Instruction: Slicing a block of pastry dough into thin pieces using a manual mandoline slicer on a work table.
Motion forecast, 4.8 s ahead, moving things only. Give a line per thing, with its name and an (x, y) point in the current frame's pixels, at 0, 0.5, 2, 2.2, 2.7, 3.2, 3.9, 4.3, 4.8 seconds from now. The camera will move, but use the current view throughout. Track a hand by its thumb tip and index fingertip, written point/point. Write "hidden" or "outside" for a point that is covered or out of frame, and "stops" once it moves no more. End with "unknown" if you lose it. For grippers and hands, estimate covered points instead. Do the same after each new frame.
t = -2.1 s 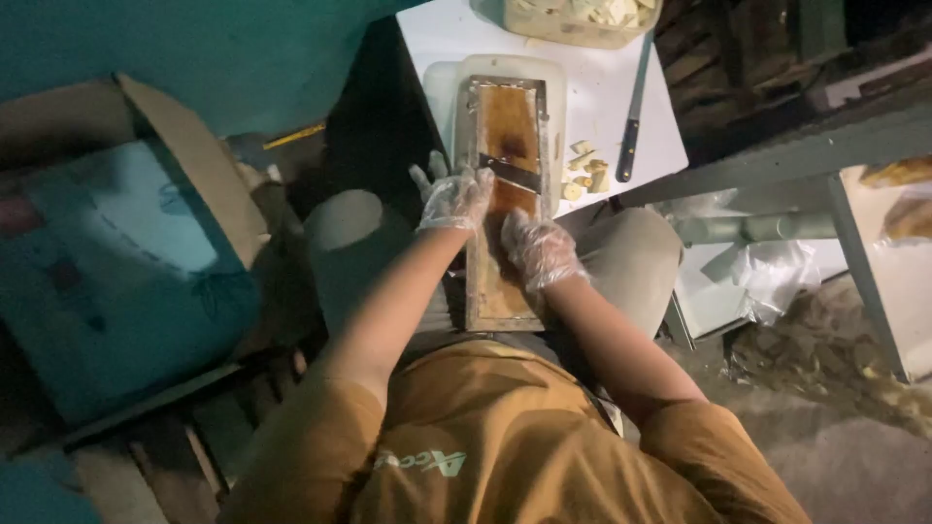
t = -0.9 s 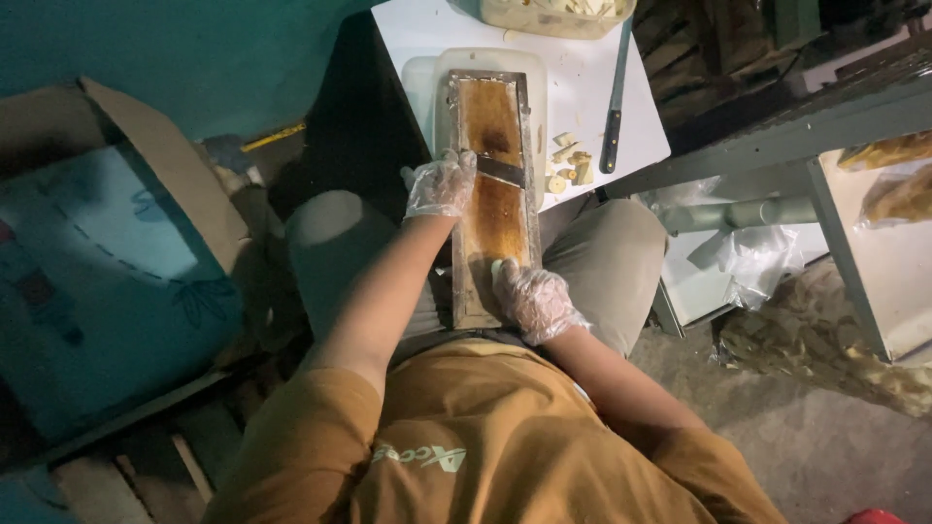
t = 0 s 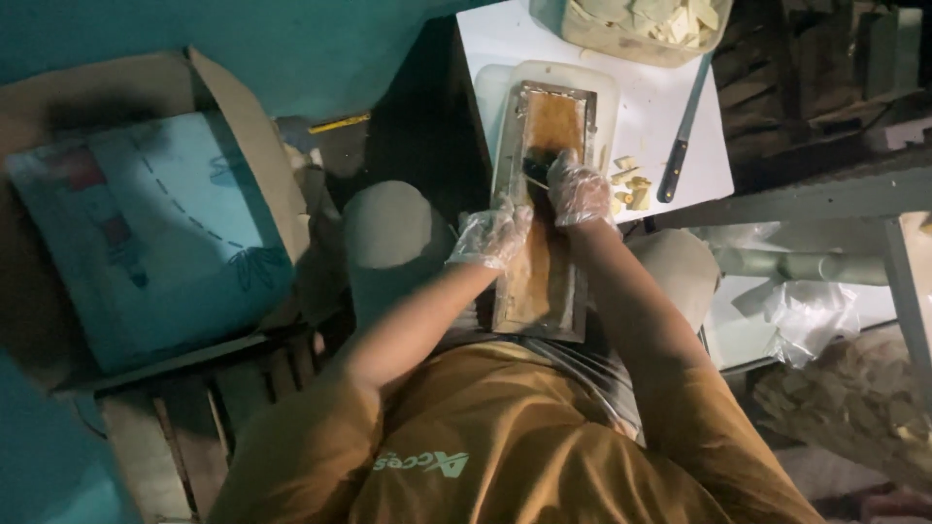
small pale block of dough: (558, 169) (558, 141) (531, 279) (528, 289) (535, 226) (549, 170) (554, 129) (550, 118) (550, 145)
left hand: (516, 215)/(513, 201) (525, 241)/(521, 213) (551, 214)/(523, 181) (546, 194)/(518, 190) (530, 201)/(516, 195) (546, 196)/(520, 189) (524, 221)/(521, 192) (507, 210)/(498, 202) (519, 216)/(520, 193)
right hand: (560, 168)/(579, 165) (553, 144)/(568, 122) (536, 286)/(532, 273) (531, 307)/(534, 281) (532, 232)/(544, 220) (546, 164)/(555, 179) (550, 117)/(566, 111) (551, 114)/(561, 104) (550, 151)/(558, 137)

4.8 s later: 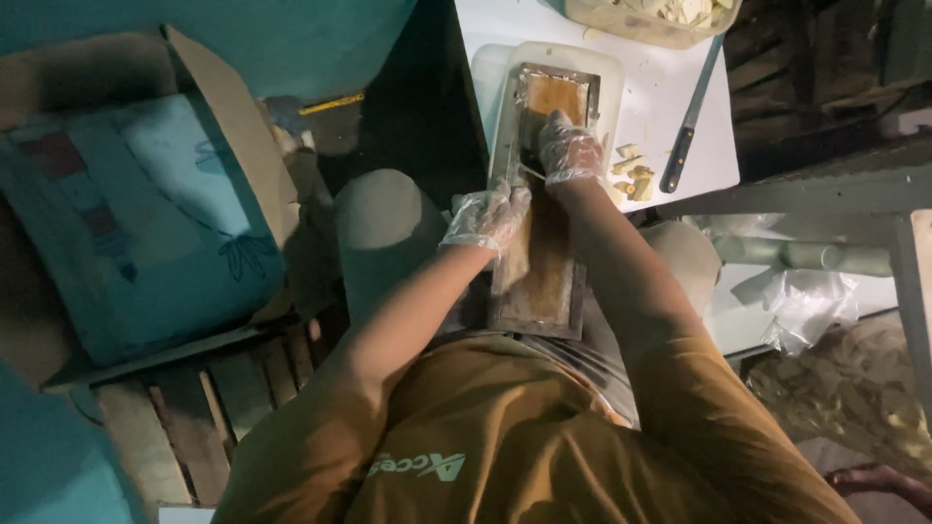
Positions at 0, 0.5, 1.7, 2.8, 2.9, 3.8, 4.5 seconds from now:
small pale block of dough: (549, 131) (529, 202) (532, 270) (552, 127) (554, 121) (545, 151) (538, 275)
left hand: (515, 209)/(518, 186) (503, 213)/(503, 199) (515, 200)/(517, 187) (528, 198)/(519, 194) (523, 206)/(512, 200) (520, 199)/(515, 182) (528, 208)/(518, 186)
right hand: (550, 138)/(558, 123) (516, 215)/(524, 204) (529, 283)/(545, 263) (554, 121)/(564, 115) (554, 118)/(568, 106) (547, 162)/(558, 154) (533, 282)/(541, 276)

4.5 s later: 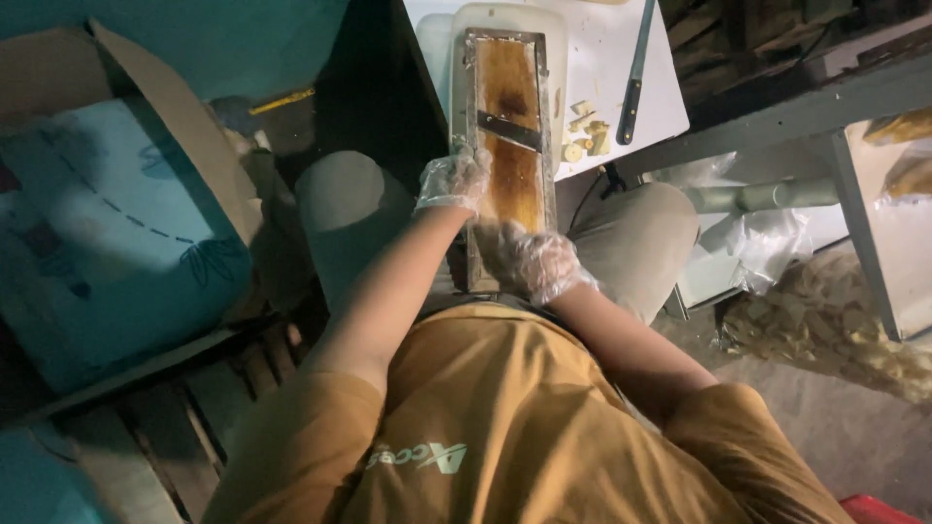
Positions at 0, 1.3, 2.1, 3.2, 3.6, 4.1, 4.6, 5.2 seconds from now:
small pale block of dough: (511, 240) (518, 161) (513, 83) (501, 161) (510, 237) (512, 237) (512, 187) (511, 145)
left hand: (493, 168)/(480, 150) (481, 202)/(469, 132) (487, 189)/(479, 158) (484, 177)/(474, 172) (485, 154)/(480, 159) (487, 148)/(480, 157) (484, 138)/(476, 161) (485, 151)/(478, 165)
right hand: (507, 247)/(515, 241) (532, 172)/(532, 138) (511, 94)/(522, 77) (472, 171)/(487, 166) (493, 244)/(506, 237) (506, 254)/(498, 232) (506, 213)/(511, 182) (496, 151)/(511, 147)

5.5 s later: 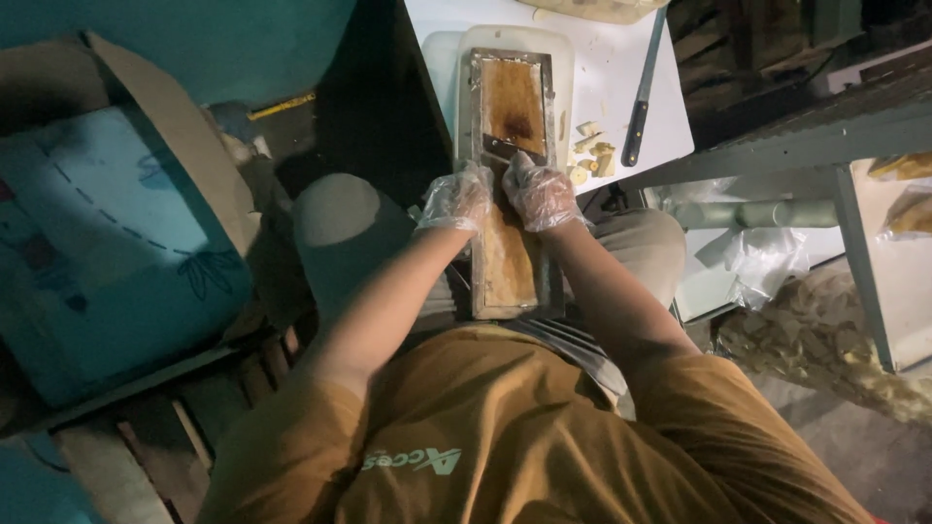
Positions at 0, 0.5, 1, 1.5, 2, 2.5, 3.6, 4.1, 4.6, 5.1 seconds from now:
small pale block of dough: (513, 170) (512, 157) (518, 94) (519, 77) (514, 150) (518, 239) (533, 208) (521, 136) (515, 94) (514, 78)
left hand: (494, 175)/(486, 185) (497, 189)/(492, 190) (483, 189)/(489, 156) (448, 174)/(439, 175) (487, 194)/(481, 177) (492, 169)/(486, 187) (488, 177)/(486, 167) (485, 180)/(488, 166) (473, 192)/(469, 173) (460, 204)/(450, 197)
right hand: (501, 175)/(517, 171) (501, 149)/(517, 152) (507, 106)/(518, 89) (516, 89)/(523, 74) (506, 147)/(519, 153) (518, 276)/(510, 240) (529, 214)/(535, 195) (539, 120)/(551, 118) (517, 98)/(522, 74) (511, 111)/(517, 74)

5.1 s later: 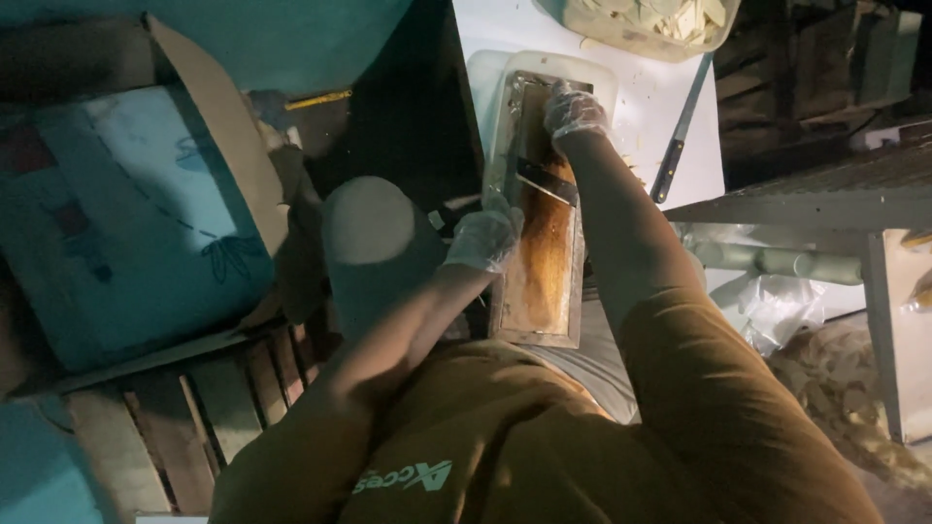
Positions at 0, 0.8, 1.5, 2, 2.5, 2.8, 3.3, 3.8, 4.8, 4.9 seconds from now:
small pale block of dough: (556, 100) (552, 213) (547, 303) (552, 249) (563, 148) (571, 116) (572, 108) (568, 168) (558, 302) (558, 303)
left hand: (487, 216)/(478, 208) (517, 193)/(505, 183) (520, 180)/(505, 179) (525, 184)/(515, 190) (523, 232)/(514, 202) (514, 224)/(507, 205) (517, 221)/(510, 216) (532, 214)/(515, 201) (518, 176)/(519, 153) (518, 172)/(517, 152)
right hand: (550, 132)/(559, 97) (541, 217)/(558, 215) (541, 317)/(558, 298) (549, 253)/(562, 233) (561, 158)/(578, 120) (565, 125)/(583, 98) (567, 116)/(585, 88) (564, 170)/(582, 172) (547, 312)/(557, 294) (546, 315)/(556, 293)

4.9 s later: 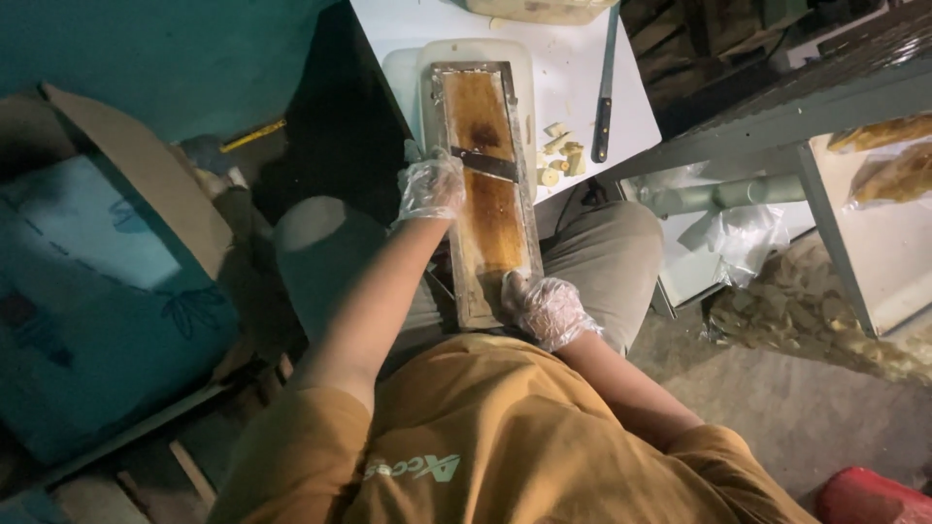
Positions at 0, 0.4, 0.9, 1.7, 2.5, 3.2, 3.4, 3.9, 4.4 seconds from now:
small pale block of dough: (514, 285) (510, 268) (506, 203) (498, 115) (504, 146) (505, 259) (506, 268) (497, 260) (489, 209)
left hand: (450, 168)/(444, 148) (458, 191)/(450, 163) (454, 205)/(450, 197) (463, 220)/(459, 200) (464, 219)/(468, 184) (473, 210)/(452, 165) (457, 189)/(447, 161) (449, 186)/(443, 173) (430, 193)/(438, 171)
right hand: (505, 299)/(510, 277) (505, 281)/(509, 256) (512, 211)/(511, 190) (495, 118)/(497, 87) (500, 140)/(508, 123) (501, 287)/(502, 251) (498, 283)/(509, 267) (491, 275)/(501, 258) (480, 218)/(494, 212)

